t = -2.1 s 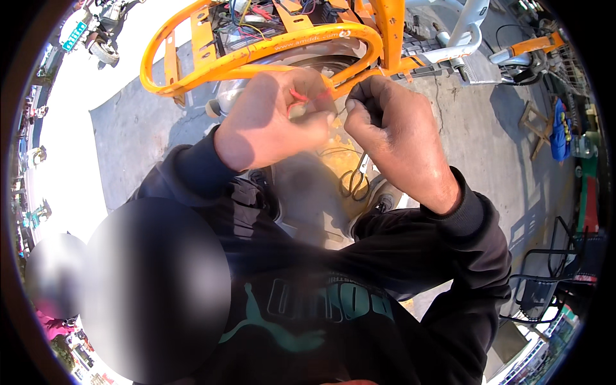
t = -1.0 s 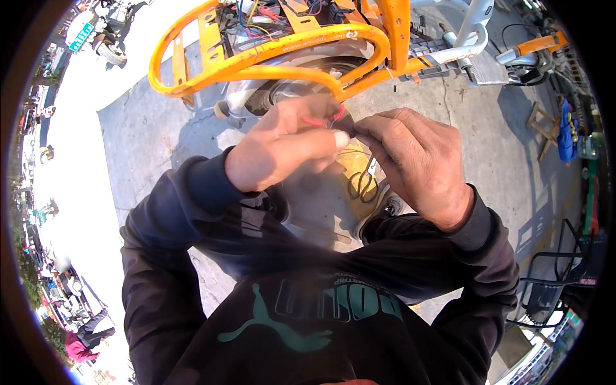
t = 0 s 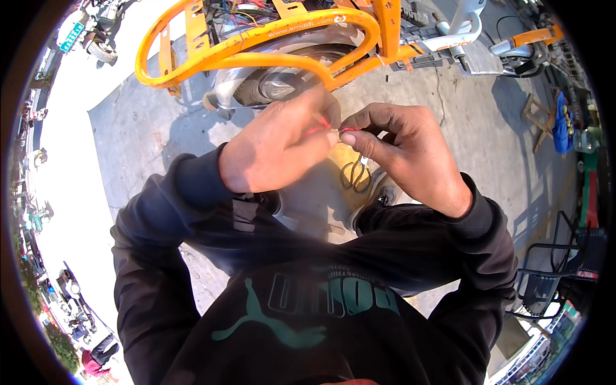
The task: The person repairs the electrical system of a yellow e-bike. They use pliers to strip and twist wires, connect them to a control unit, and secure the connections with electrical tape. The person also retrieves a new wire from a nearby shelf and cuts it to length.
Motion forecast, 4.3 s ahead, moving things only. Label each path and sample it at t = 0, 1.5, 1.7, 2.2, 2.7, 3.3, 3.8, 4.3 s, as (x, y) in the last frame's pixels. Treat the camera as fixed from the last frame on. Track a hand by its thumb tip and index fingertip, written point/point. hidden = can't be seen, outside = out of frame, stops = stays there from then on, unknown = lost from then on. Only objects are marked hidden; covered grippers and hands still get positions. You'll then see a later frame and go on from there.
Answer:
small electrical part with red-tipped wires: (329, 128) (286, 138) (282, 141) (316, 133) (334, 133) (318, 130) (328, 123) (318, 134)
left hand: (327, 138)/(328, 126) (304, 157)/(293, 161) (309, 157)/(297, 160) (331, 154)/(325, 156) (342, 150)/(339, 151) (325, 150)/(339, 130) (325, 141)/(330, 120) (320, 151)/(334, 114)
right hand: (349, 136)/(352, 131) (385, 145)/(390, 137) (403, 137)/(405, 128) (355, 149)/(352, 125) (362, 134)/(355, 134) (357, 143)/(344, 123) (349, 125)/(354, 107) (336, 140)/(336, 116)

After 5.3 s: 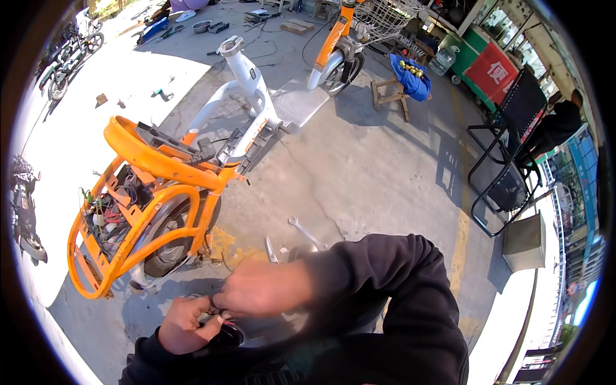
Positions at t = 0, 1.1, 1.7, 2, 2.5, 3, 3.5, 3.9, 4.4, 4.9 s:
small electrical part with red-tipped wires: (211, 314) (222, 335) hidden hidden hidden (184, 277) (198, 272) (202, 276) (198, 269) (197, 270)
left hand: (219, 320)/(221, 314) (240, 341)/(234, 337) (275, 340)/(264, 338) (271, 353)/(255, 346) (223, 344)/(222, 344) (173, 273)/(181, 277) (187, 268)/(194, 263) (196, 274)/(197, 267) stops
right hand: (234, 314)/(235, 302) (250, 332)/(251, 316) (281, 337)/(272, 340) (281, 339)/(280, 339) (268, 325)/(266, 322) (223, 238)/(216, 214) (206, 264)/(204, 263) (208, 273)/(213, 272) (205, 266)/(207, 267) (210, 266)/(211, 267)

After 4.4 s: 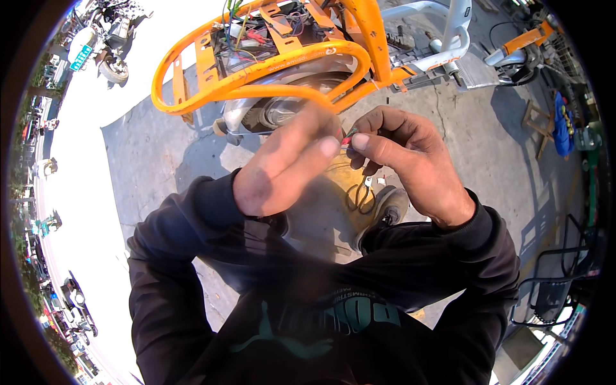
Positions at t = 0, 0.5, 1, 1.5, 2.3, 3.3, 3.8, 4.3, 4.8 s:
small electrical part with red-tipped wires: (343, 141) (338, 141) (341, 162) (318, 159) (322, 164) (305, 260) (295, 232) (326, 178) (333, 169)
left hand: (332, 145)/(336, 137) (331, 142)/(337, 135) (332, 171)/(330, 171) (321, 172)/(324, 151) (325, 179)/(327, 167) (306, 264)/(308, 261) (295, 237)/(296, 235) (316, 179)/(313, 187) (327, 176)/(330, 174)
right hand: (359, 142)/(354, 144) (358, 146)/(357, 147) (350, 160)/(348, 161) (348, 167)/(346, 156) (352, 178)/(344, 165) (337, 272)/(350, 258) (374, 243)/(382, 233) (363, 174)/(354, 147) (433, 126)/(427, 129)

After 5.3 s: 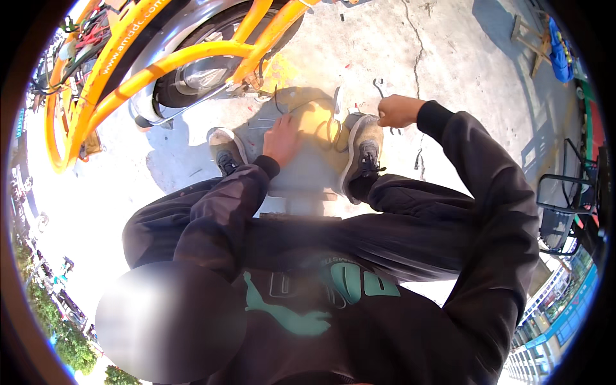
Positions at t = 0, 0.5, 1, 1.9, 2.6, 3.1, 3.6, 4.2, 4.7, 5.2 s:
metal scissors: (334, 119) (334, 115) (328, 106) (244, 170) (249, 134) (253, 128) (72, 34) (78, 59) (99, 35) (101, 39)
small electrical part with red-tipped wires: (247, 136) (194, 146) (103, 174) (137, 98) (77, 124) (96, 117) (77, 121) (99, 89) (105, 81) (100, 88)
thin black wire length: (309, 100) (322, 93) hidden hidden hidden (80, 218) (120, 214) (201, 207) (214, 211) (204, 225)
left hand: (300, 134)/(296, 118) (316, 99)/(313, 97) (122, 218)/(154, 180) (134, 125)/(148, 97) (78, 131)/(63, 121) (103, 121)/(84, 130) (80, 127)/(72, 118) (105, 104)/(115, 100) (94, 101)/(110, 75) (85, 101)/(94, 89)
right hand: (376, 121)/(386, 121) (319, 134)/(335, 129) (318, 105)/(326, 108) (270, 174)/(271, 119) (267, 163)/(271, 110) (271, 164)/(277, 108) (92, 85)/(102, 34) (85, 88)/(95, 48) (101, 74)/(115, 28) (109, 81)/(115, 35)

